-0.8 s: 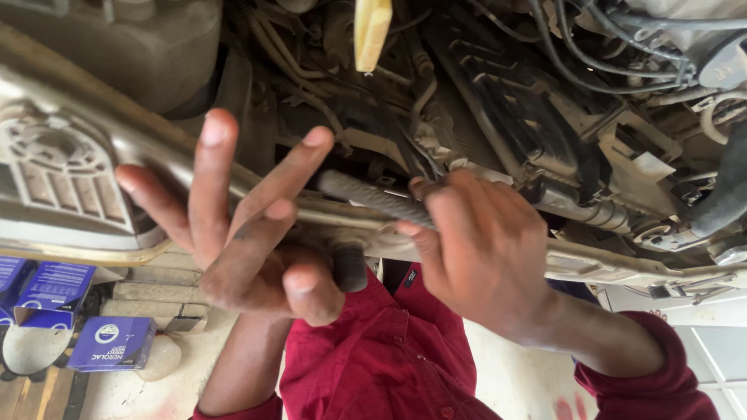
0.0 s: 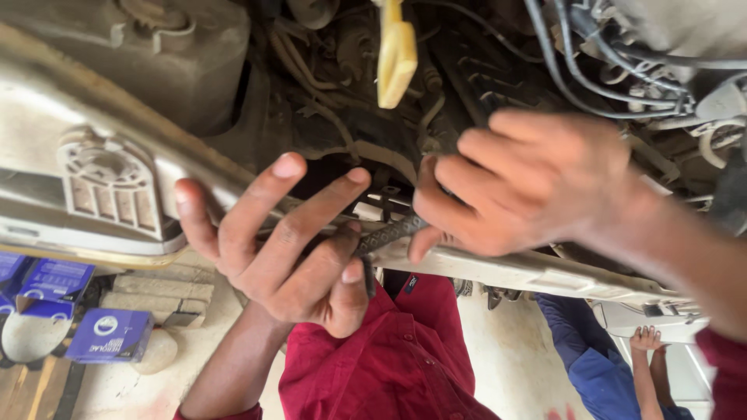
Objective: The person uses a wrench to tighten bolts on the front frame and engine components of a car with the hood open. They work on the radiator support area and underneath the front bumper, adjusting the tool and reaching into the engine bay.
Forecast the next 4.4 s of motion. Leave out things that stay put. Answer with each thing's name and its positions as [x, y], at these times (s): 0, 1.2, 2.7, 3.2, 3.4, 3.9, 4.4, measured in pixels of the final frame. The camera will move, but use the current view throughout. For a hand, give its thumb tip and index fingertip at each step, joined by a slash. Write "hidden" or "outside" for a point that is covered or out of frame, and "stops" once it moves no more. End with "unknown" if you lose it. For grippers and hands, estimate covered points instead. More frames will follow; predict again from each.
gray rebar-handled socket wrench: [394, 232] [388, 237] hidden [398, 137] [393, 125] [390, 137] [406, 152]
left hand: [348, 258]/[343, 239] [332, 271]/[344, 225] [321, 283]/[326, 230] [335, 245]/[326, 227] [338, 252]/[324, 225] [307, 239]/[326, 212] [338, 262]/[345, 210]
right hand: [412, 259]/[464, 186] [385, 249]/[429, 209] [340, 260]/[409, 169] [384, 241]/[415, 180] [340, 196]/[390, 175] [350, 167]/[404, 152] [373, 160]/[414, 130]

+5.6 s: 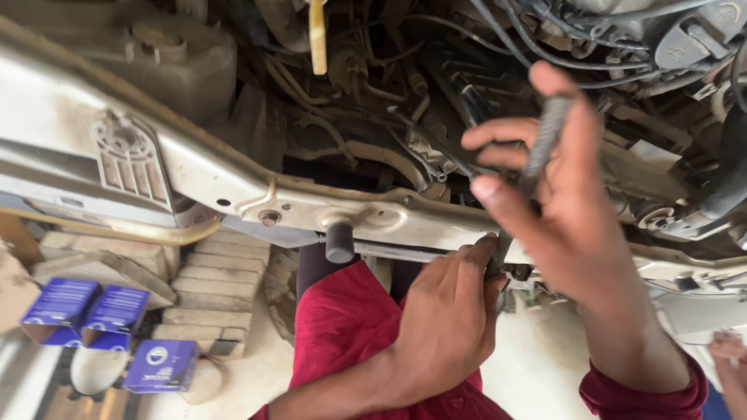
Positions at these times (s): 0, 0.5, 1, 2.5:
gray rebar-handled socket wrench: [531, 175] [511, 193] [491, 175] [342, 212]
left hand: [490, 283]/[479, 242] [468, 311]/[461, 274] [361, 253]/[343, 235] [294, 216]/[308, 209]
right hand: [493, 178]/[538, 76] [496, 200]/[492, 152] [476, 175]/[469, 140] [392, 220]/[349, 187]

